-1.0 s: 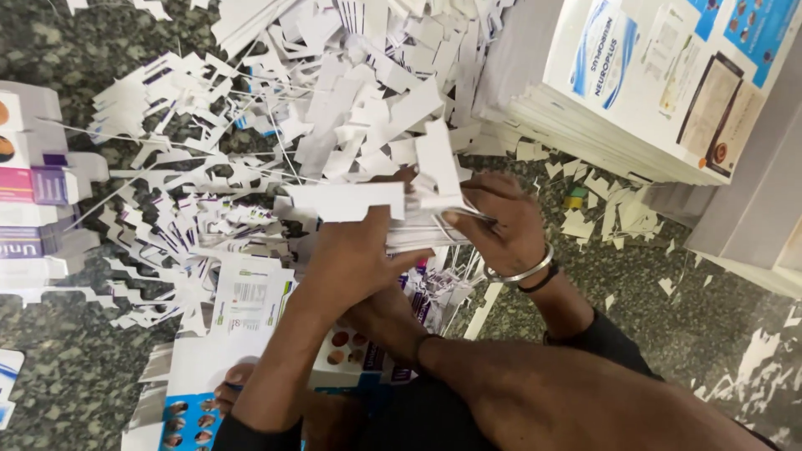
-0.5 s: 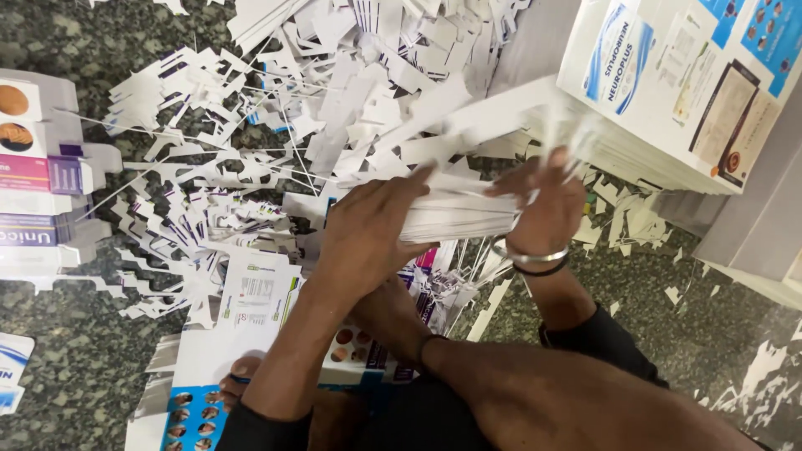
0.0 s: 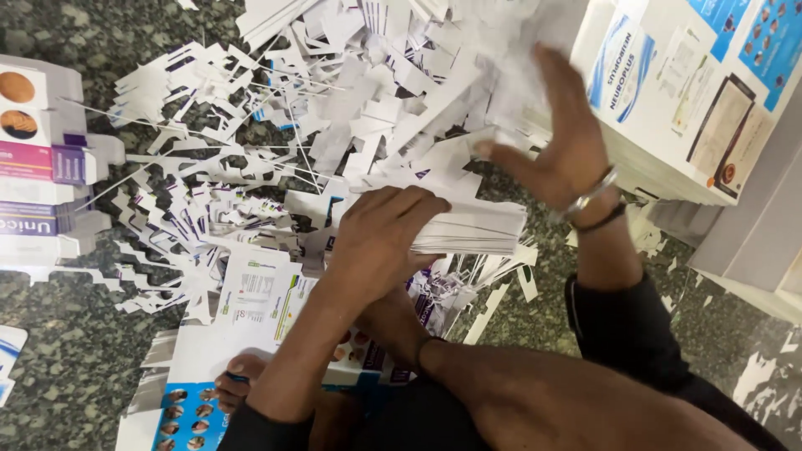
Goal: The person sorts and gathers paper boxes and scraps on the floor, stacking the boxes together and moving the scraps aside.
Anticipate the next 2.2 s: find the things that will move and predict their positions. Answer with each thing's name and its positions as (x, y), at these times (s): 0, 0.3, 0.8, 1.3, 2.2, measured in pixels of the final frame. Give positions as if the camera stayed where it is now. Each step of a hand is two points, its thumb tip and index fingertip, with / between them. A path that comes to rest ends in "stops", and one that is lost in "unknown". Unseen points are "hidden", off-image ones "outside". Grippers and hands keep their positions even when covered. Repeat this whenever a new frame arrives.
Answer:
stack of flat white paper boxes: (449, 225) (432, 229) (434, 223) (445, 224) (434, 231)
left hand: (434, 259)/(443, 207) (436, 251)/(433, 179) (430, 242)/(419, 199) (425, 248)/(416, 204) (429, 247)/(424, 207)
right hand: (519, 101)/(540, 59) (429, 253)/(440, 205) (468, 199)/(466, 199) (339, 322)/(338, 321) (440, 241)/(463, 203)

